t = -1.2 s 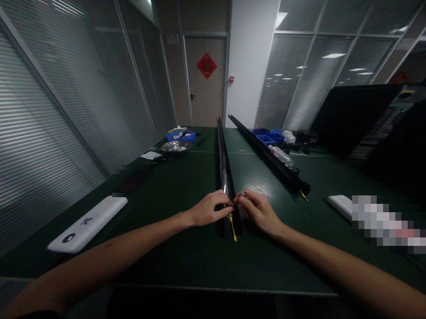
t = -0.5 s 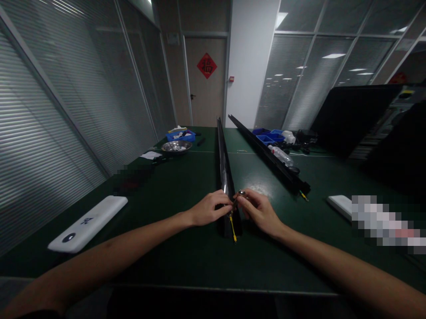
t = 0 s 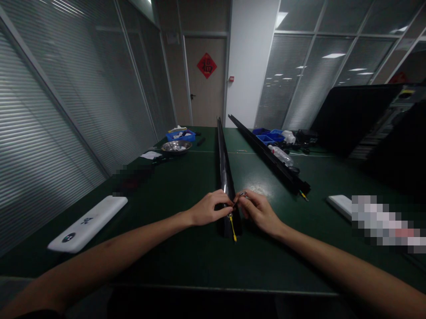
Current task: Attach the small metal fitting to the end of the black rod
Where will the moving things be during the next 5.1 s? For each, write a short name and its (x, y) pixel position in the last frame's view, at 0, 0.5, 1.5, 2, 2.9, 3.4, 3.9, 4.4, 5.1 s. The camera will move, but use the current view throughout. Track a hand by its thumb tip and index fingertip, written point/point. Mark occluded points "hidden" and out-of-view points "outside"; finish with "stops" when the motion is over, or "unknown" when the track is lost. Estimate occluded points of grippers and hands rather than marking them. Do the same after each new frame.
left hand: (233, 210)/(234, 211) (233, 208)/(234, 212) (234, 208)/(234, 212) (234, 211)/(234, 212) (234, 211)/(235, 212) (233, 208)/(234, 212) (232, 207)/(236, 208) (224, 201)/(232, 201) (225, 206)/(235, 202)
right hand: (239, 198)/(235, 204) (238, 198)/(234, 200) (239, 199)/(235, 200) (240, 198)/(236, 204) (239, 199)/(236, 205) (238, 200)/(235, 201) (239, 199)/(236, 206) (244, 193)/(240, 196) (244, 200)/(240, 198)

